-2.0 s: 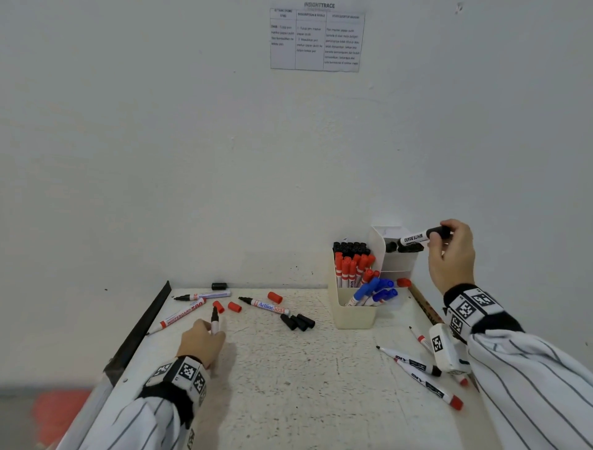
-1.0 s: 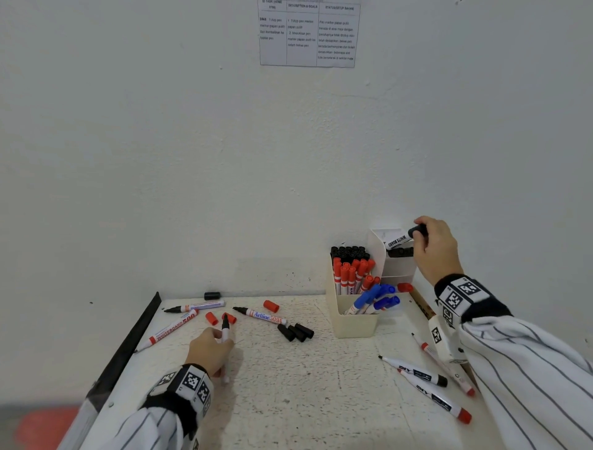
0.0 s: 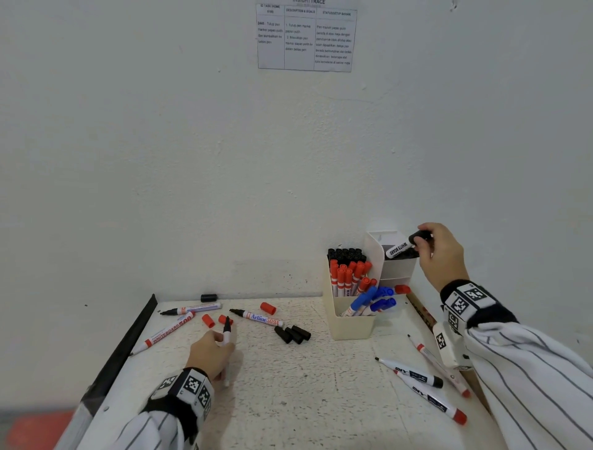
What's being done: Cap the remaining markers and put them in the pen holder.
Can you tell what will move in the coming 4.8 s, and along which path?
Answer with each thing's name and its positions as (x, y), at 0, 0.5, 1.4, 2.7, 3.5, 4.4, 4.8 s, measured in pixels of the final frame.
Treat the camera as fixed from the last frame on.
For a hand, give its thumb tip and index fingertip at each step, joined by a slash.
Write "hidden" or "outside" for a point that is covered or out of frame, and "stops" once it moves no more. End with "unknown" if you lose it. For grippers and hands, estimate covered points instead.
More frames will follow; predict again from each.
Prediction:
black-capped whiteboard marker: (408, 244) (392, 250) stops
slim white marker with black tip: (227, 343) (225, 347) (220, 344) (226, 356) (239, 360) (251, 364) (256, 360)
black marker cap: (283, 334) (283, 334) (283, 334) (303, 312) (283, 332) (266, 358) (272, 352)
red Artline marker: (164, 333) (164, 333) (164, 333) (164, 333) (164, 333) (212, 368) (232, 384)
left hand: (230, 342)/(224, 338) (229, 344)/(224, 340) (221, 343)/(219, 341) (221, 356)/(228, 349) (234, 357)/(242, 351) (250, 366)/(251, 381) (255, 375)/(255, 357)
right hand: (421, 238)/(421, 228) (387, 252)/(390, 251) (351, 246)/(351, 248) (300, 316)/(297, 310) (280, 336)/(273, 327) (267, 353)/(266, 360) (272, 348)/(273, 355)

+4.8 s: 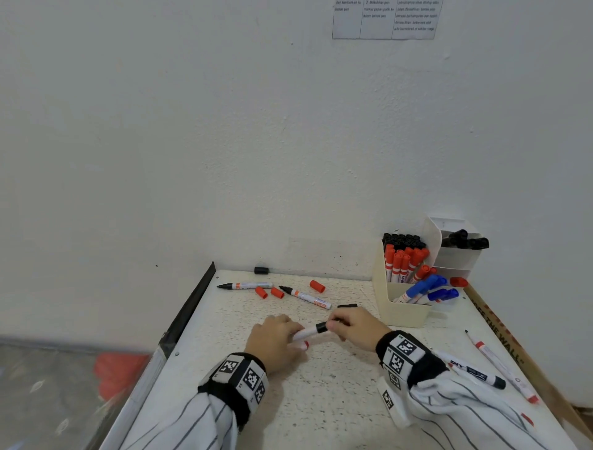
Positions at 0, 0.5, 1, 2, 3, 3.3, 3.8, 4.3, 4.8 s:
slim white marker with black tip: (308, 332) (431, 251) (477, 264) (461, 265) stops
black marker cap: (324, 327) (459, 247) (486, 264) (467, 264) stops
red Artline marker: (301, 345) (300, 362) (310, 351) (264, 306) (270, 297) (265, 298) (250, 298) (261, 302) (255, 303)
wide red marker cap: (317, 286) (317, 286) (317, 286) (317, 286) (302, 281) (315, 282) (336, 291) (340, 296) (340, 296)
left hand: (307, 345)/(307, 329) (290, 330)/(285, 322) (297, 346)/(299, 329) (265, 312)/(264, 315) (274, 307)/(277, 303) (270, 306)/(273, 305) (257, 303)/(255, 306) (268, 304)/(267, 305) (259, 301)/(255, 302)
right hand: (325, 322)/(326, 329) (456, 244)/(456, 241) (487, 267)/(489, 256) (322, 279)/(315, 275) (302, 283)/(302, 272) (318, 287)/(309, 281) (332, 298)/(328, 287) (342, 316)/(339, 306) (342, 310)/(337, 305)

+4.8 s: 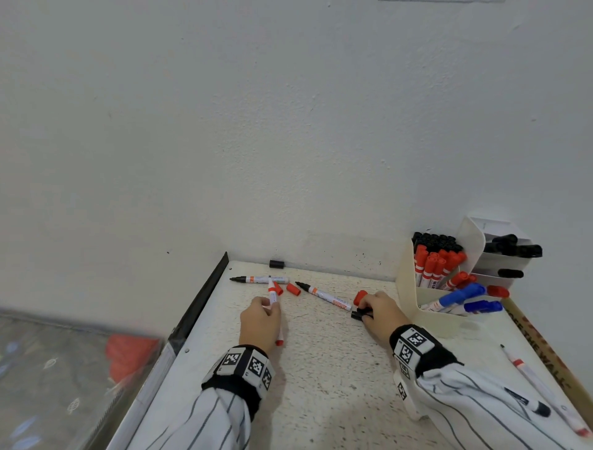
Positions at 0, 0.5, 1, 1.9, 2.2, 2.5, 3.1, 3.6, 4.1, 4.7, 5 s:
red Artline marker: (275, 309) (265, 298) (277, 301) (365, 362) (367, 363) (368, 357) (392, 365) (415, 363) (483, 268) (443, 256) (442, 250)
small red marker cap: (293, 289) (296, 297) (300, 308) (402, 346) (412, 342) (410, 347) (411, 357) (420, 354) (511, 254) (451, 234) (456, 222)
black marker cap: (358, 316) (358, 316) (358, 316) (358, 316) (358, 316) (358, 316) (358, 316) (358, 316) (384, 359) (299, 319) (291, 316)
black marker cap: (365, 311) (366, 328) stops
left hand: (275, 299)/(270, 299) (266, 297)/(264, 294) (282, 301)/(279, 300) (367, 363)/(367, 361) (371, 363)/(374, 360) (369, 357)/(373, 349) (397, 363)/(389, 376) (422, 356)/(409, 387) (388, 367)/(396, 354) (303, 327)/(307, 314) (298, 317)/(297, 308)
right hand: (364, 314)/(358, 308) (288, 303)/(284, 295) (299, 314)/(298, 308) (405, 349)/(395, 344) (415, 347)/(402, 340) (412, 348)/(404, 340) (406, 334)/(424, 368) (416, 336)/(427, 361) (508, 256)/(502, 247) (455, 233)/(443, 230) (453, 220)/(451, 214)

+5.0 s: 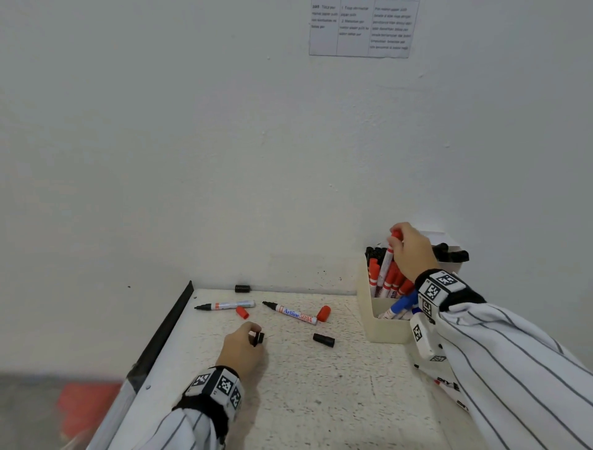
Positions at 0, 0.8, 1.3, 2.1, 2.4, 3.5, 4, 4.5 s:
red Artline marker: (386, 262) (376, 270) (376, 267) (373, 274) stops
small red marker cap: (396, 236) (383, 245) (385, 246) (376, 260) (373, 265) stops
black marker cap: (257, 339) (255, 338) (255, 338) (250, 331) (249, 331) (278, 341) (307, 388) (345, 404)
black-tipped Artline marker: (290, 313) (290, 313) (290, 313) (290, 313) (289, 314) (325, 330) (333, 375) (363, 395)
left hand: (262, 339)/(262, 330) (261, 340)/(261, 328) (262, 340)/(261, 329) (260, 332)/(256, 322) (260, 331)/(253, 320) (278, 337)/(286, 323) (303, 353)/(307, 379) (339, 447)/(333, 402)
right hand: (392, 234)/(391, 229) (378, 242)/(384, 241) (385, 246)/(383, 242) (355, 268)/(351, 260) (302, 325)/(296, 318) (347, 324)/(336, 322) (336, 375)/(332, 370) (364, 394)/(358, 392)

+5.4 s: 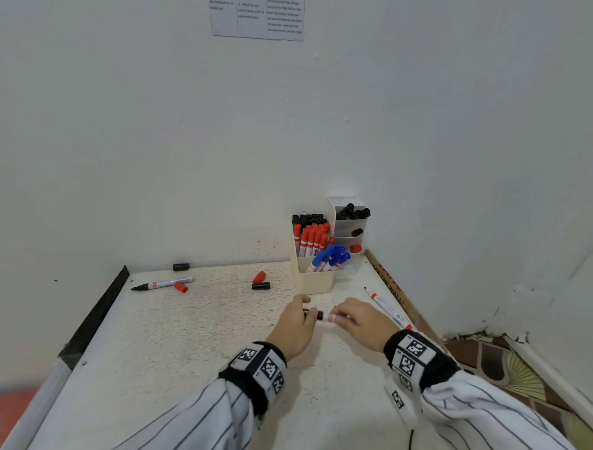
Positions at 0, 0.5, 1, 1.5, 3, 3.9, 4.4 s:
wide red marker cap: (258, 277) (258, 277) (258, 277) (258, 277) (258, 277) (255, 250) (263, 283)
black marker cap: (315, 315) (392, 264) (378, 244) (319, 218) (362, 232) stops
black-tipped Artline marker: (335, 318) (405, 288) (365, 261) (309, 228) (357, 233) stops
red whiteboard marker: (376, 332) (377, 332) (307, 317) (239, 303) (212, 303) (212, 295) (223, 314)
left hand: (315, 306)/(314, 302) (387, 346)/(393, 326) (316, 331)/(308, 308) (238, 305)/(240, 307) (211, 295)/(210, 294) (213, 293)/(215, 290) (227, 311)/(231, 301)
right hand: (331, 314)/(328, 315) (401, 282)/(400, 284) (366, 251)/(375, 234) (322, 213)/(317, 210) (311, 231)/(304, 229) (250, 255)/(251, 244) (263, 285)/(248, 276)

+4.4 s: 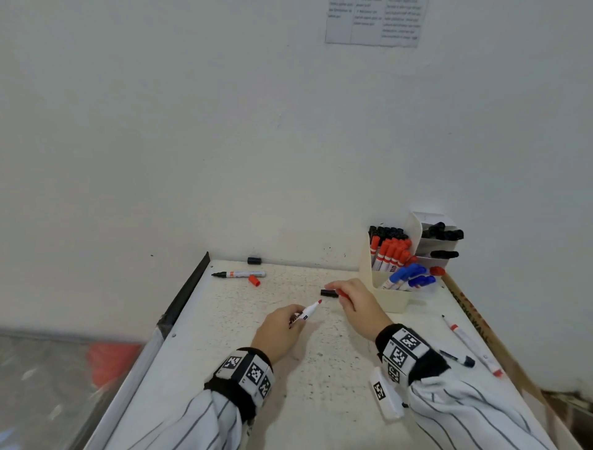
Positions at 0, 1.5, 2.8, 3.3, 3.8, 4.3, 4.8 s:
wide red marker cap: (342, 293) (341, 342) (339, 345) (347, 335) (349, 347) (356, 337) (367, 338)
red whiteboard marker: (301, 317) (310, 357) (308, 357) (319, 347) (330, 352) (340, 341) (350, 342)
left hand: (303, 315)/(306, 305) (318, 361)/(318, 349) (320, 359)/(318, 346) (330, 343)/(328, 343) (340, 349)/(333, 362) (349, 339)/(337, 352) (369, 337)/(355, 352)
right hand: (342, 296)/(327, 284) (340, 338)/(336, 342) (334, 347)/(331, 343) (336, 325)/(341, 341) (346, 323)/(352, 344) (357, 313)/(362, 332) (369, 317)/(376, 337)

